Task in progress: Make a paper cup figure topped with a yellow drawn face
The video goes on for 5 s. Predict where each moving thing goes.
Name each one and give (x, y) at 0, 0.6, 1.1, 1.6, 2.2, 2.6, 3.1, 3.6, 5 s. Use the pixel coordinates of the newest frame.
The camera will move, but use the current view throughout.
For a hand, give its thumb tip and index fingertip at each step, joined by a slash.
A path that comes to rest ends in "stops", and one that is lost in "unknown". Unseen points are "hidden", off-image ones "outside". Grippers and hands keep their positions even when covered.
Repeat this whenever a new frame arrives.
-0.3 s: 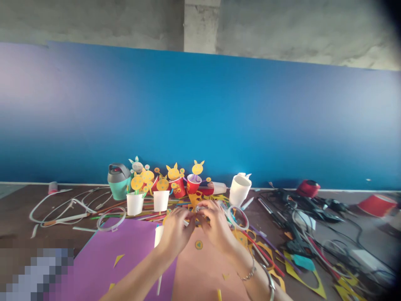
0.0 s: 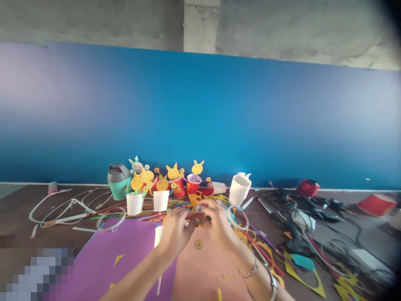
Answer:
white paper cup figure with yellow face: (159, 234) (159, 234) (159, 234) (159, 234) (159, 234) (159, 234) (159, 234) (159, 234) (166, 247)
glue stick with teal label: hidden hidden hidden hidden (222, 205) (218, 198) (204, 209) hidden hidden
left hand: (192, 217)/(194, 222) (192, 217)/(196, 223) (192, 217)/(195, 221) (191, 212)/(192, 216) (192, 213)/(193, 216) (188, 208)/(189, 211) (186, 208)/(188, 211) (187, 209)/(190, 211) (171, 233)/(165, 214)

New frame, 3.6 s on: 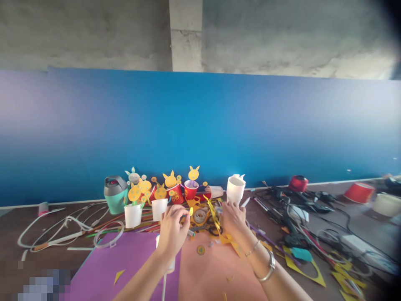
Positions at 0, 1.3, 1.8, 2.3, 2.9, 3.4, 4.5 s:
white paper cup figure with yellow face: (164, 253) (168, 255) (176, 224) (177, 223) stops
small yellow paper circle: (191, 212) (201, 211) (193, 205) (192, 203) (192, 204) (194, 205) (194, 210)
left hand: (186, 215)/(189, 217) (172, 242)/(165, 223) (189, 223)/(164, 208) (185, 223)/(166, 208) (186, 225)/(168, 208) stops
right hand: (222, 210)/(221, 208) (203, 212)/(201, 209) (196, 205)/(195, 204) (195, 208)/(195, 203) (195, 209)/(195, 205) (195, 212)/(195, 203) (189, 211)/(199, 217)

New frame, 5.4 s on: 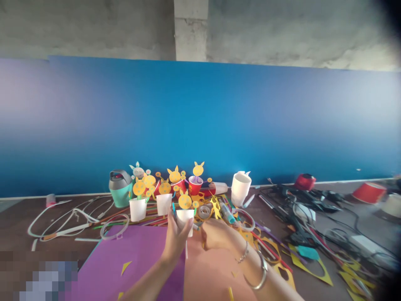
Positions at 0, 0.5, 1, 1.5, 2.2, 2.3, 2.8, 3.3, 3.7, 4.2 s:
small yellow paper circle with drawn mark: (199, 230) (196, 223) (194, 226) (185, 219) hidden hidden hidden hidden hidden hidden
small white glue tube: hidden hidden hidden (232, 205) (194, 207) (194, 206) (191, 210) (192, 209) (203, 197) hidden
left hand: (190, 218)/(177, 204) (194, 231)/(197, 216) (196, 230)/(199, 221) (187, 220)/(190, 218) (191, 224)/(194, 210) (192, 224)/(194, 212) (187, 218)/(190, 221) (187, 217)/(188, 220) (184, 217)/(185, 222) (186, 214)/(185, 217)
right hand: (209, 246)/(205, 244) (206, 226)/(202, 226) (231, 212)/(227, 214) (229, 206)/(230, 209) (199, 222)/(190, 213) (198, 223)/(191, 217) (198, 221)/(190, 219) (196, 217)/(197, 228) (207, 201)/(209, 213) (233, 210)/(231, 212)

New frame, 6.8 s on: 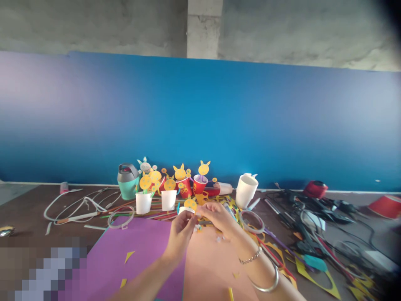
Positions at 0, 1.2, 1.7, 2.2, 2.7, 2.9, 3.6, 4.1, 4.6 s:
glue stick with teal label: (231, 213) (211, 211) (208, 213) (227, 203) (233, 214) stops
left hand: (198, 214)/(196, 223) (196, 215)/(195, 222) (196, 218)/(196, 223) (196, 213)/(196, 219) (194, 215)/(195, 219) (195, 216)/(196, 220) (193, 221)/(195, 226) stops
right hand: (196, 207)/(201, 218) (219, 205)/(213, 208) (213, 215)/(204, 207) (234, 206)/(230, 202) (200, 211)/(199, 216) (198, 213)/(197, 219) (201, 215)/(199, 222) stops

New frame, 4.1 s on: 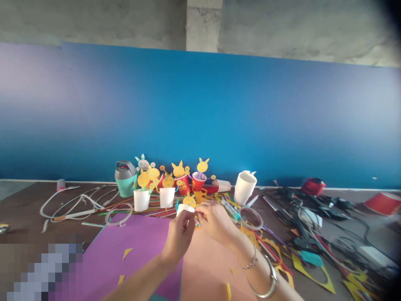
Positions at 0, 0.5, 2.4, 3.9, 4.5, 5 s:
white paper cup figure with yellow face: (186, 209) (186, 209) hidden (202, 223) stops
right hand: (200, 213)/(198, 220) (200, 214)/(199, 221) (202, 202)/(203, 202) (202, 201)/(197, 199) (204, 201)/(197, 198) (203, 204)/(199, 206)

